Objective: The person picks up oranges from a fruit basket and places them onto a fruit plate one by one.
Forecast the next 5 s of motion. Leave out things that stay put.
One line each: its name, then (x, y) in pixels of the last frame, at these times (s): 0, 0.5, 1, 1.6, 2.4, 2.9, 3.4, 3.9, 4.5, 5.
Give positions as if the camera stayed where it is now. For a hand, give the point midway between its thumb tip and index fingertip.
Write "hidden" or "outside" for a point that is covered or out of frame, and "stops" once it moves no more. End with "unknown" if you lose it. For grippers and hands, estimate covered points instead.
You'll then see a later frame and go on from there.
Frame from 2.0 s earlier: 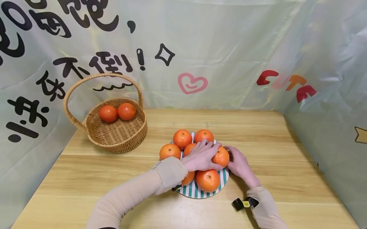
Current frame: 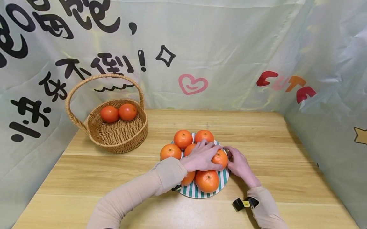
left hand: (226, 157) (227, 157) (229, 158) (230, 161) (230, 162) (230, 162) (230, 162) (231, 165) (231, 164) (228, 158)

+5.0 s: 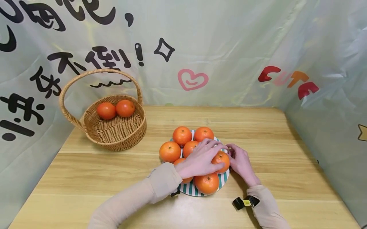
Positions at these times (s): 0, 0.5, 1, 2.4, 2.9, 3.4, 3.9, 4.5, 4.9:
orange: (126, 108) (126, 108) (126, 108) (126, 109) (127, 109) (125, 115) (121, 107) (129, 108) (146, 113)
left hand: (229, 156) (215, 138) (193, 129) (128, 102) (130, 104) (132, 111) (124, 99) (136, 103) (153, 110)
right hand: (229, 151) (229, 151) (229, 149) (221, 158) (222, 155) (231, 153) stops

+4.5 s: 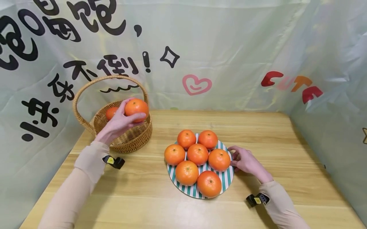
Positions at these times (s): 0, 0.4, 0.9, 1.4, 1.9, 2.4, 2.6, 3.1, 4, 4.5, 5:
orange: (136, 111) (152, 116) (164, 125) (180, 133) (185, 140) stops
left hand: (142, 106) (158, 113) (171, 124) (187, 132) (192, 139) (192, 139) (192, 140) (187, 136) (131, 102) (124, 106) (122, 114)

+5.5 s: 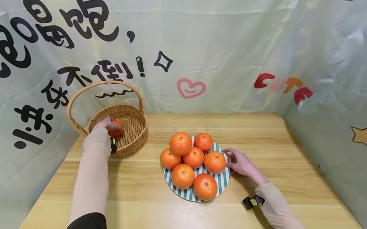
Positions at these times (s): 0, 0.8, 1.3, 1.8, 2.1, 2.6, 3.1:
orange: (115, 128) (115, 118) (121, 115) (137, 115) (162, 122) (198, 152) (204, 163)
left hand: (119, 125) (122, 114) (126, 116) (143, 114) (169, 122) (205, 152) (210, 164)

